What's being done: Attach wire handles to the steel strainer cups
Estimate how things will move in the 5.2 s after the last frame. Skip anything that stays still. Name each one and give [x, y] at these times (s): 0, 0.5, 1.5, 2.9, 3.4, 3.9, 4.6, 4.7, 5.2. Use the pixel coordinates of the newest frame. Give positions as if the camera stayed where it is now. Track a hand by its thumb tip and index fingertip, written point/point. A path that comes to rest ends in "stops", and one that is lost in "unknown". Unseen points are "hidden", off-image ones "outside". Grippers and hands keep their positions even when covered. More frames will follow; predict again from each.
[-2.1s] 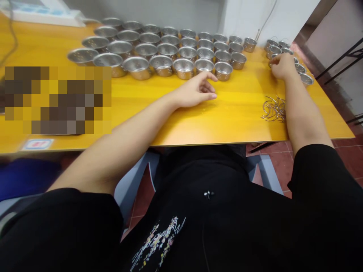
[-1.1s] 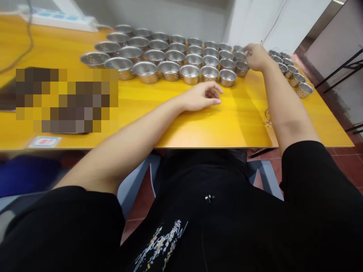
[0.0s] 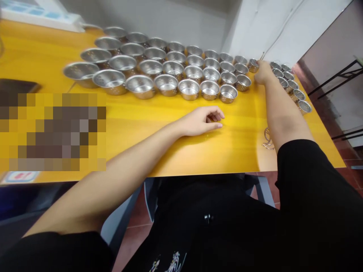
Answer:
perforated steel strainer cup: [253, 66] [247, 79] [226, 125] [226, 128] [227, 131] [226, 131] [224, 127] stops
curved wire handle: hidden hidden hidden [282, 118] [283, 122] [275, 118] [239, 133] [238, 133] [236, 132]
left hand: [222, 128]/[221, 121] [223, 129]/[223, 119] [227, 136]/[231, 108] [226, 142]/[232, 113] [226, 145]/[232, 120] [224, 143]/[233, 119] [222, 141]/[236, 112] [220, 140]/[237, 111] [220, 141]/[232, 114]

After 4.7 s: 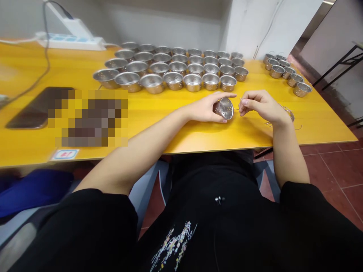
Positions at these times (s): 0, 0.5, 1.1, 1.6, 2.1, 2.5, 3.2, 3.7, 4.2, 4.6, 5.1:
left hand: [224, 124]/[236, 97] [224, 125]/[232, 100] [228, 126]/[235, 105] [229, 127]/[235, 105] stops
right hand: [235, 101]/[243, 109] [231, 108]/[242, 111] [231, 111]/[240, 114] [230, 111]/[240, 114] [229, 111]/[240, 114] [228, 112]/[240, 115] [231, 111]/[241, 119] [231, 112]/[242, 120] stops

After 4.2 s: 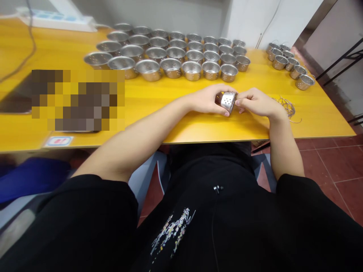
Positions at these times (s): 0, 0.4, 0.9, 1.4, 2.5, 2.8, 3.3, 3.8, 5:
perforated steel strainer cup: [227, 101] [227, 101] [227, 101] [227, 101] [228, 100] [227, 98] [226, 97] [226, 96] [227, 92]
curved wire handle: [235, 102] [236, 102] [236, 102] [235, 102] hidden hidden [234, 99] [234, 98] [235, 94]
left hand: [228, 118]/[237, 96] [228, 118]/[237, 96] [228, 119]/[238, 97] [229, 118]/[238, 97] [229, 119]/[235, 93] [230, 117]/[231, 94] [228, 116]/[232, 88] [229, 113]/[233, 88] [227, 110]/[232, 83]
right hand: [231, 104]/[241, 112] [233, 105]/[242, 112] [233, 105]/[243, 112] [232, 106]/[244, 112] [226, 100]/[240, 111] [229, 97]/[235, 108] [228, 99]/[233, 99] [230, 99]/[231, 96] [231, 92]/[232, 94]

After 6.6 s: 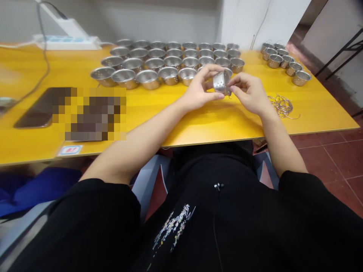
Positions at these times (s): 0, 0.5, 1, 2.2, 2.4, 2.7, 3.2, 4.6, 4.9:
perforated steel strainer cup: [221, 82] [220, 78] hidden [221, 91] [221, 91] [218, 81] [219, 84] [218, 87] [220, 92]
curved wire handle: [229, 91] [231, 92] [234, 92] [235, 88] [234, 88] [232, 88] [231, 100] stops

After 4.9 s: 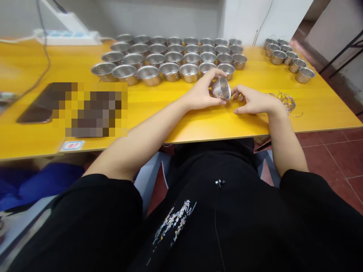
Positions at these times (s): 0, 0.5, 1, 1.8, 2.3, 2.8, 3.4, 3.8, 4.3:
perforated steel strainer cup: [221, 88] [220, 92] [219, 94] [220, 97] [220, 97] [220, 97] [218, 96] [217, 88] [217, 88]
curved wire handle: [234, 98] [235, 96] [239, 100] [232, 89] [230, 87] [226, 84] [229, 72] [229, 85] [227, 82]
left hand: [227, 108]/[225, 79] [223, 108]/[222, 80] [222, 112]/[224, 81] [227, 88]/[219, 89] [231, 92]/[221, 93] [228, 85]/[218, 87] [220, 110]/[220, 82] [218, 104]/[222, 77] [218, 105]/[223, 76]
right hand: [236, 114]/[228, 98] [241, 102]/[237, 95] [245, 105]/[239, 93] [231, 94]/[230, 76] [225, 92]/[225, 75] [225, 89]/[226, 88] [215, 45]/[229, 65] [217, 64]/[234, 78] [216, 74]/[232, 82]

